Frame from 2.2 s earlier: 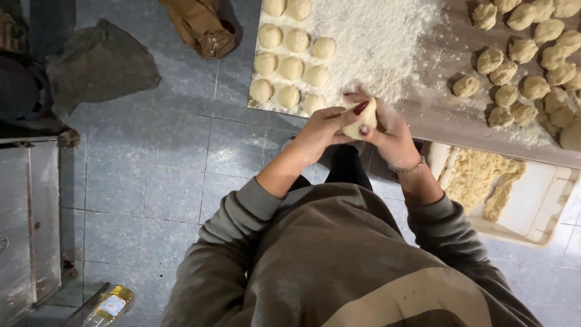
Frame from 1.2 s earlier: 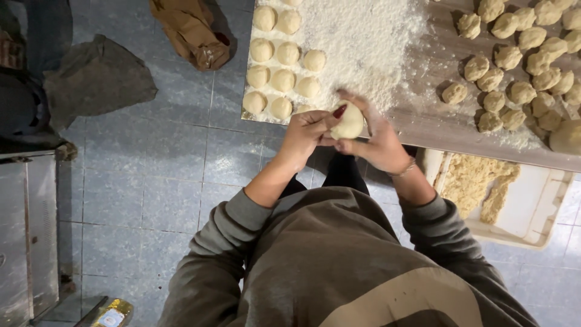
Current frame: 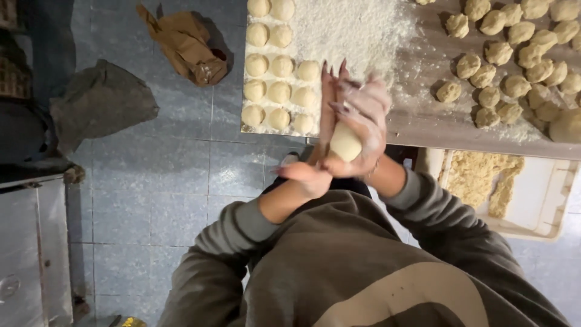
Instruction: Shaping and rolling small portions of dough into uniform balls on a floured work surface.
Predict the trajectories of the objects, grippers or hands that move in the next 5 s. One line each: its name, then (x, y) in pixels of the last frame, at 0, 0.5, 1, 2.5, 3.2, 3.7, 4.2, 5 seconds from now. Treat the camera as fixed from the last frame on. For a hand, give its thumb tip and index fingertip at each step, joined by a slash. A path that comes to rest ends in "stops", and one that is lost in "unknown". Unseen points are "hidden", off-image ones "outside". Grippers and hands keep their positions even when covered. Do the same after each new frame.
dough ball: (345, 143) (297, 153) (306, 128) (308, 50) stops
dough ball: hidden hidden hidden outside (342, 124) (357, 125) (350, 133) (356, 140)
left hand: (228, 106)/(289, 40) (223, 104)/(281, 58) (272, 108)/(298, 96) (224, 131)/(234, 123) (333, 106)/(346, 113) (348, 114)/(357, 121) (341, 124)/(355, 127) (342, 131)/(348, 130)
right hand: (321, 152)/(340, 115) (294, 165)/(291, 135) (307, 117)/(296, 91) (367, 33)/(387, 23) (344, 127)/(340, 98) (364, 139)/(363, 110) (353, 143)/(349, 122) (371, 153)/(355, 117)

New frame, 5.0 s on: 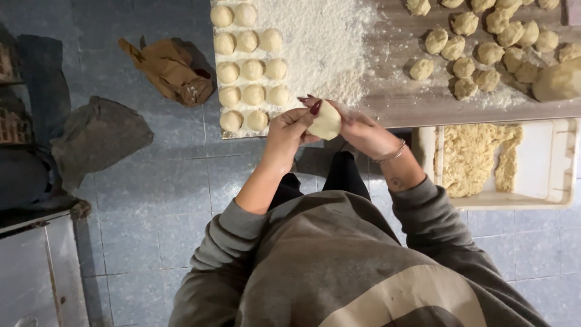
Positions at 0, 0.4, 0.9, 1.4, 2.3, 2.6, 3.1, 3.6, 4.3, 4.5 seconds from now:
dough ball: (325, 121) (324, 121) (316, 136) (306, 131) (287, 111) (269, 52) (259, 32) (271, 35) stops
dough ball: outside outside outside outside outside outside outside outside (319, 95) (332, 88)
left hand: (310, 115)/(317, 114) (312, 117)/(319, 114) (221, 101)/(277, 53) (221, 104)/(276, 55) (252, 104)/(284, 100) (222, 115)/(223, 108) (223, 144)/(228, 135) (225, 142)/(233, 137) (296, 102)/(309, 101) (307, 102)/(313, 100)
right hand: (333, 127)/(315, 97) (319, 145)/(325, 90) (271, 150)/(288, 102) (299, 156)/(301, 133) (298, 124)/(285, 101) (279, 79)/(281, 53) (271, 53)/(277, 36) outside (313, 121)/(306, 96) (330, 106)/(336, 71)

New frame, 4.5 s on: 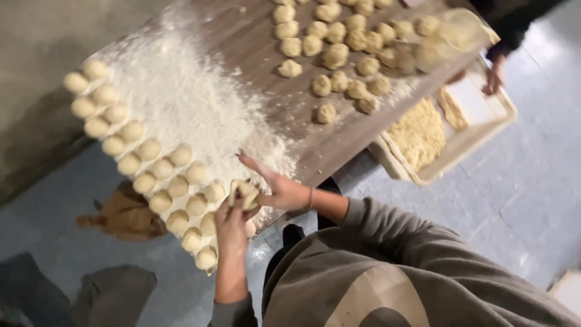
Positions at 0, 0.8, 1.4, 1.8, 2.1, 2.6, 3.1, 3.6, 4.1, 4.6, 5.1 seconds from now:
dough ball: (243, 193) (308, 221) (347, 243) (365, 259) outside (354, 295) (247, 273) (229, 218) (196, 231) (185, 199) (173, 166)
left hand: (241, 195)/(247, 186) (283, 201)/(292, 191) (316, 215)/(323, 207) (317, 213)/(292, 196) (274, 247)/(293, 186) (250, 243)/(287, 179) (237, 223)/(237, 186) (216, 202)/(249, 161) (191, 215)/(208, 175) (182, 221)/(181, 205) (196, 261)/(194, 252)
right hand: (258, 194)/(244, 166) (310, 223)/(289, 206) (334, 220)/(320, 203) (348, 245)/(330, 209) (340, 276)/(328, 256) (321, 254)/(309, 220) (271, 247)/(251, 214) (267, 190)/(248, 170) (261, 219)/(239, 202) (230, 193)/(222, 174) (209, 160)/(195, 150)

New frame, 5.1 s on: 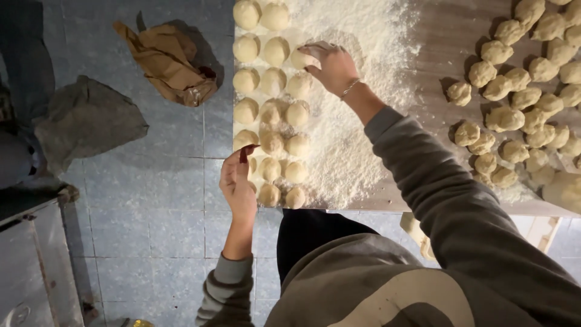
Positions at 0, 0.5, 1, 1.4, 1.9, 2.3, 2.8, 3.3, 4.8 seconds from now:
dough ball: (301, 58) (329, 58) stops
dough ball: (496, 52) (496, 52) (422, 78) (413, 166) (453, 234) (449, 249) (437, 257) (442, 265) hidden
left hand: (242, 161)/(245, 152) (274, 139)/(274, 132) (343, 115)/(344, 100) (371, 139)/(382, 137) (403, 191)/(407, 184) (395, 197)/(399, 192) (390, 201)/(394, 201) (398, 211)/(402, 203) (377, 245)/(441, 178)
right hand: (305, 68)/(301, 47) (444, 54)/(466, 44) (413, 93)/(420, 77) (389, 161)/(392, 147) (414, 215)/(415, 194) (420, 239)/(414, 218) (411, 241)/(412, 217) (412, 238)/(412, 210) (411, 302)/(408, 279)

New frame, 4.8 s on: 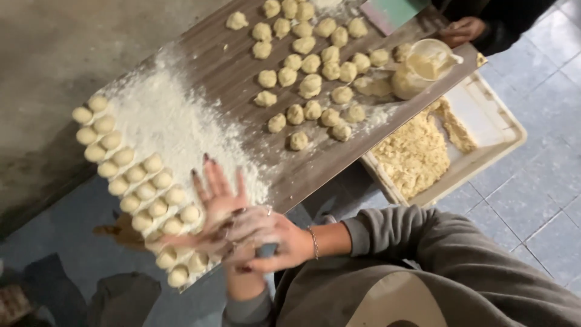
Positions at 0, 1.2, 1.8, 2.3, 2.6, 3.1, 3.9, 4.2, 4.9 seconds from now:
dough ball: hidden (211, 224) (161, 160) stops
dough ball: (237, 21) (237, 21) (237, 21) (245, 41) (249, 51) (221, 186) (318, 213) (322, 225) (326, 229)
left hand: (178, 242)/(203, 170) (196, 236)/(221, 204) (163, 280)/(181, 254) (164, 282)/(176, 270) (180, 300)/(188, 288) (244, 204)/(255, 201) (294, 209)/(301, 198) (306, 202)/(308, 197) (302, 208)/(310, 196)
right hand: (251, 262)/(239, 247) (237, 220)/(217, 211) (192, 161)/(182, 148) (232, 56)/(242, 42) (262, 47)/(265, 44) (243, 205)/(231, 176) (314, 217)/(297, 209) (348, 219)/(306, 196) (327, 218)/(305, 197)

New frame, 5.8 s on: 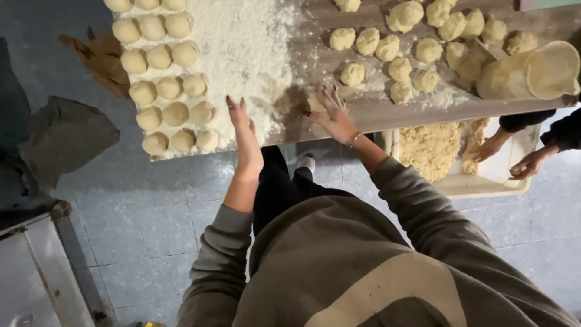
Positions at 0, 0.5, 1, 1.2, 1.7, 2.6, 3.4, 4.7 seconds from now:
dough ball: (317, 103) (323, 121) (323, 121) (322, 118) (319, 110) (311, 130) (229, 147) (182, 82)
left hand: (228, 110)/(232, 98) (304, 67)/(285, 35) (260, 32)/(276, 28) (263, 30)/(275, 21) (221, 42)/(250, 41) (227, 83)/(292, 25) (201, 114)/(246, 50) (169, 87)/(213, 62)
right hand: (311, 112)/(318, 89) (282, 75)/(291, 44) (284, 43)/(291, 18) (280, 41)/(275, 34) (317, 124)/(314, 106) (290, 129)/(294, 106) (260, 132)/(259, 104) (232, 109)/(226, 81)

